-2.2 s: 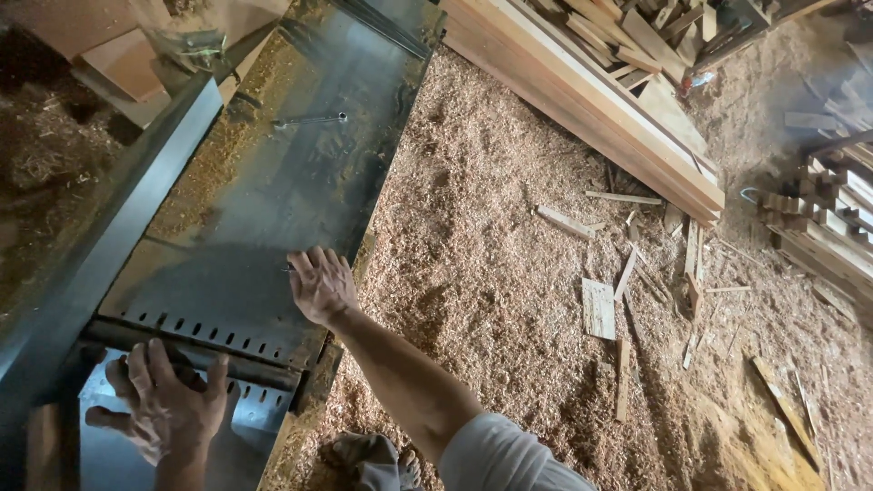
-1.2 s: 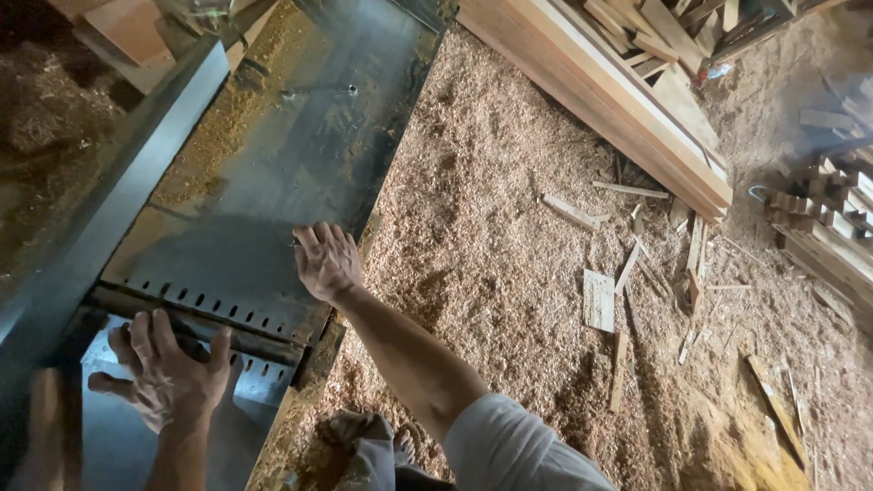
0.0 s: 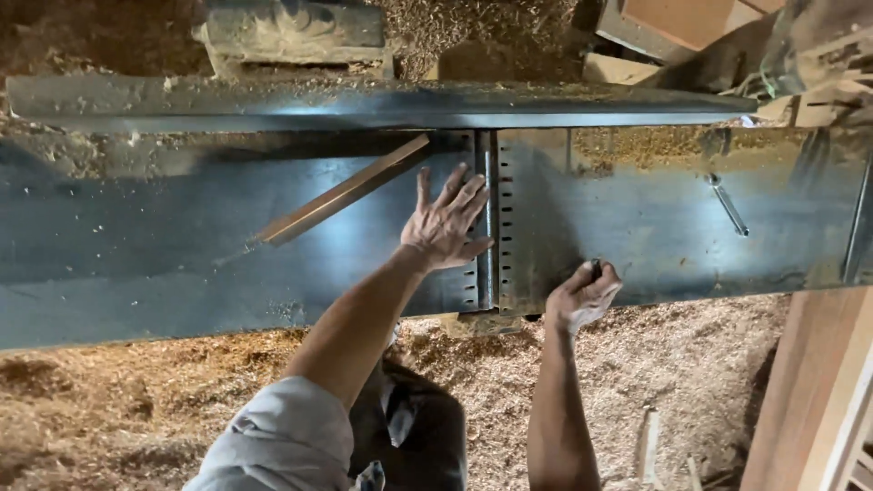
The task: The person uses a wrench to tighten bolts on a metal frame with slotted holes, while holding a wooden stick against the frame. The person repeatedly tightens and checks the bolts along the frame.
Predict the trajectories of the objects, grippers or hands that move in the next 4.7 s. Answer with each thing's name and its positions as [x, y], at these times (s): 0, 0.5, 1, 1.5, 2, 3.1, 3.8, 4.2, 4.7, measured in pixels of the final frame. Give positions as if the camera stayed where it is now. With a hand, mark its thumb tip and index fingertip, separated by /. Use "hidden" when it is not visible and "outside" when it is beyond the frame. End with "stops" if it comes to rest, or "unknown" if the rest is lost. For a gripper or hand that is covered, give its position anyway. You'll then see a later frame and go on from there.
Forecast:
small metal wrench: [595, 267] [578, 222] [502, 165] [504, 165] [501, 165] [501, 165] [536, 219] [499, 261] [500, 259]
right hand: [590, 265]/[599, 263] [584, 214]/[575, 216] [496, 161]/[498, 160] [504, 161]/[502, 160] [498, 161]/[499, 160] [501, 162]/[500, 161] [530, 217]/[529, 216] [496, 261]/[498, 257] [499, 259]/[499, 257]

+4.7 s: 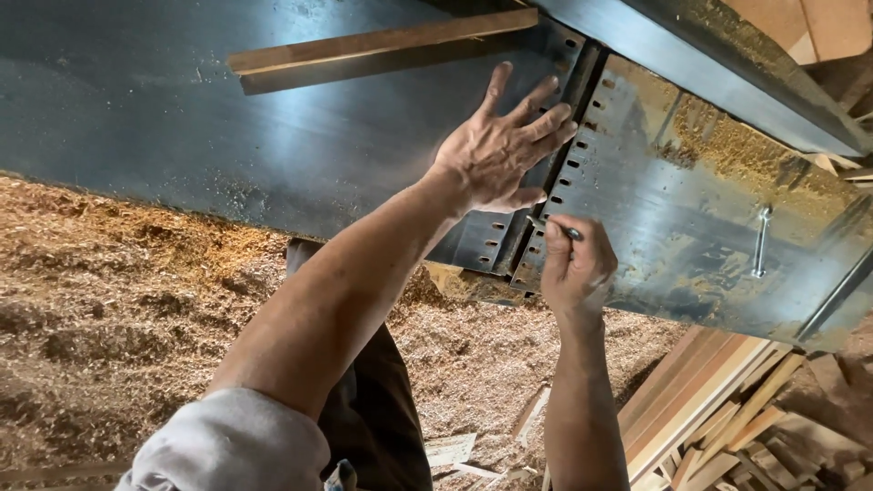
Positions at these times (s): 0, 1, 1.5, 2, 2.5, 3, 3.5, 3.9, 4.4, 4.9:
small metal wrench: [557, 226] [589, 208] [620, 89] [624, 88] [625, 89] [624, 244] [503, 312] [496, 311] [510, 317] [506, 315]
wooden stick: [383, 42] [383, 42] [383, 42] [383, 42] [383, 42] [383, 42] [383, 42] [425, 84] [361, 85] [416, 157]
cylindrical steel cutter head: [550, 161] [550, 161] [550, 161] [550, 161] [550, 161] [550, 161] [537, 164] stops
left hand: [547, 203]/[579, 127] [547, 203]/[575, 128] [541, 192]/[568, 122] [542, 189]/[566, 125] [542, 188]/[567, 124] [549, 190]/[569, 129] [462, 101]/[453, 39] [458, 106]/[457, 65] [389, 94]/[380, 74] [438, 164]/[440, 162]
right hand: [557, 226]/[555, 223] [603, 210]/[589, 202] [628, 83]/[618, 79] [635, 82]/[623, 80] [634, 87]/[622, 85] [621, 235]/[598, 242] [501, 284]/[506, 281] stops

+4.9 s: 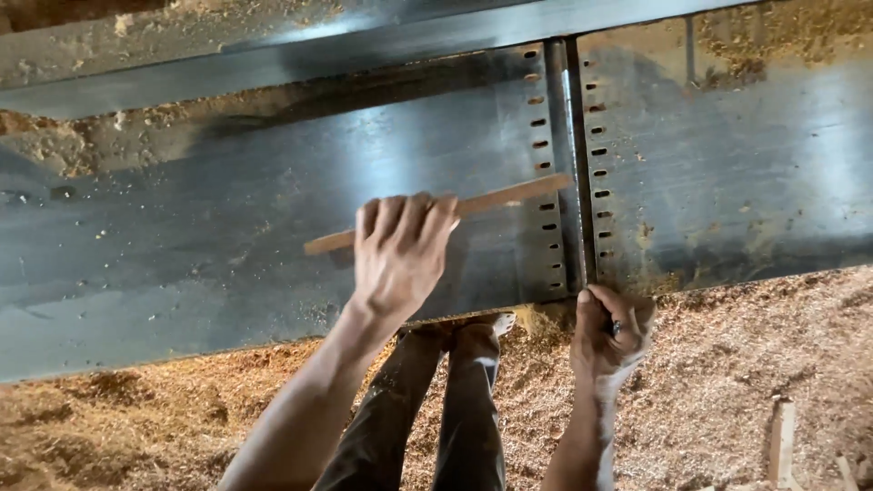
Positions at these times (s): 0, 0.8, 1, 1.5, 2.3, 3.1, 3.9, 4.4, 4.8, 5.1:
small metal wrench: [614, 326] [615, 328] [617, 326] [612, 328] [615, 326] [614, 327] [632, 323] [692, 214] [624, 52] [608, 50]
wooden stick: [436, 213] [474, 116] [476, 116] [471, 160] [492, 218] [497, 226] [397, 93] stops
left hand: [446, 211]/[447, 208] [494, 111]/[493, 97] [495, 110]/[495, 98] [493, 153]/[487, 147] [517, 212]/[510, 206] [518, 223]/[515, 212] [550, 167]/[555, 118] [564, 158]/[572, 104] stops
right hand: [587, 291]/[592, 285] [585, 288]/[589, 283] [588, 287]/[585, 285] [586, 284]/[585, 278] [585, 286]/[583, 283] [586, 289]/[585, 286] [592, 286]/[605, 285] [700, 200]/[672, 213] [627, 46]/[621, 49] [607, 43]/[602, 44]

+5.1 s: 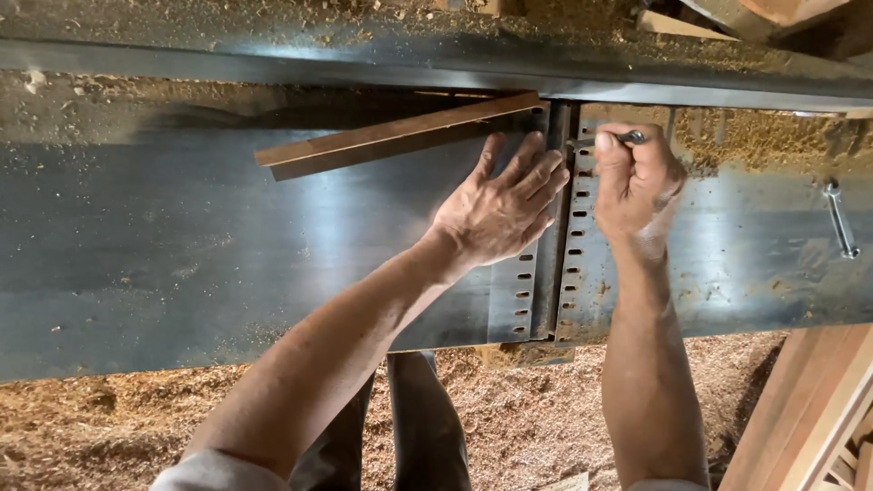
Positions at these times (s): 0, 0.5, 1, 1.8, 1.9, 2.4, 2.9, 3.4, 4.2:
small metal wrench: [607, 139] [602, 141] [613, 139] [600, 144] [611, 145] [635, 251] [584, 300] [582, 295] [562, 358]
left hand: [546, 219]/[562, 172] [547, 217]/[561, 169] [546, 216]/[562, 170] [546, 217]/[560, 170] [547, 217]/[560, 170] [545, 222]/[563, 172] [566, 254]/[578, 165] [564, 256]/[581, 167] [555, 254]/[570, 191]
right hand: [609, 135]/[602, 131] [607, 133]/[602, 131] [616, 137]/[607, 131] [607, 140]/[600, 136] [615, 143]/[607, 140] [630, 248]/[625, 242] [588, 299]/[587, 293] [588, 295]/[586, 288] [548, 349]/[554, 346]

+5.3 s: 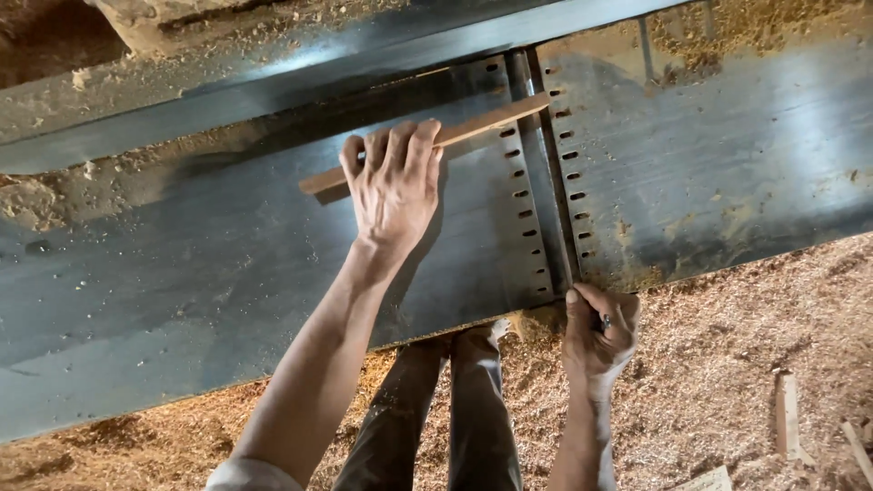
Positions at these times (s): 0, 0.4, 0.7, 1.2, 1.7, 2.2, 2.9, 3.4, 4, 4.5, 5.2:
wooden stick: [426, 143] [441, 129] [442, 131] [450, 138] [452, 144] [451, 143] [464, 209] [474, 223] [477, 237] [480, 255] [468, 262]
left hand: [434, 142]/[435, 123] [450, 128]/[452, 113] [452, 130]/[455, 114] [461, 134]/[461, 122] [459, 138]/[463, 127] [460, 140]/[463, 129] [476, 206]/[479, 193] [490, 217]/[488, 207] [493, 231]/[492, 224] [495, 252]/[494, 242] [483, 259]/[478, 252]

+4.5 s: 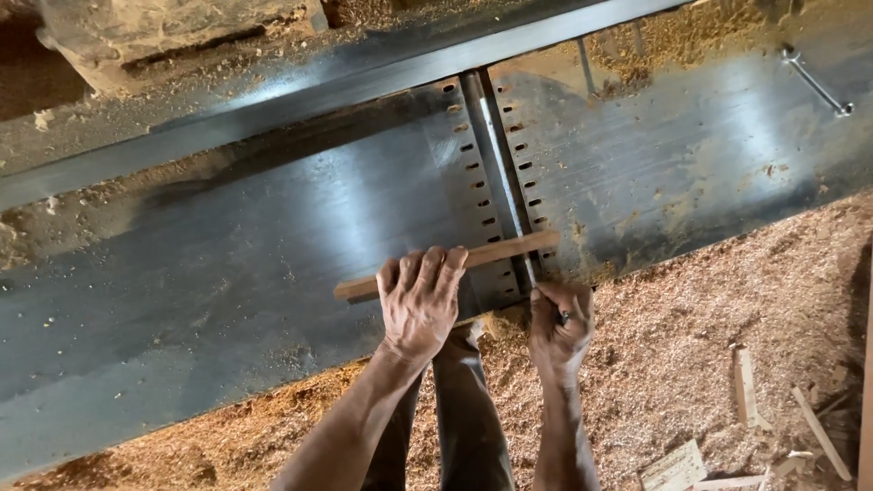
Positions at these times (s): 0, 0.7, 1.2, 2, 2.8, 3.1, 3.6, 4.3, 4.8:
small metal wrench: [563, 316] [562, 315] [559, 311] [572, 123] [508, 115] [533, 119] [521, 89] [535, 101] [518, 93]
wooden stick: [447, 265] [437, 271] [317, 202] stops
left hand: [461, 260]/[459, 251] [450, 268]/[446, 262] [469, 259]/[460, 214] [525, 300]/[512, 236] [525, 293]/[512, 234] [524, 290]/[510, 236] [519, 294]/[509, 234] [523, 289]/[508, 233] [524, 288]/[506, 236]
right hand: [538, 290]/[535, 288] [541, 289]/[539, 291] [537, 293]/[533, 283] [583, 113]/[576, 121] [503, 125]/[507, 121] [541, 112]/[538, 110] [522, 90]/[520, 90] [536, 90]/[537, 94] [514, 90]/[513, 91]

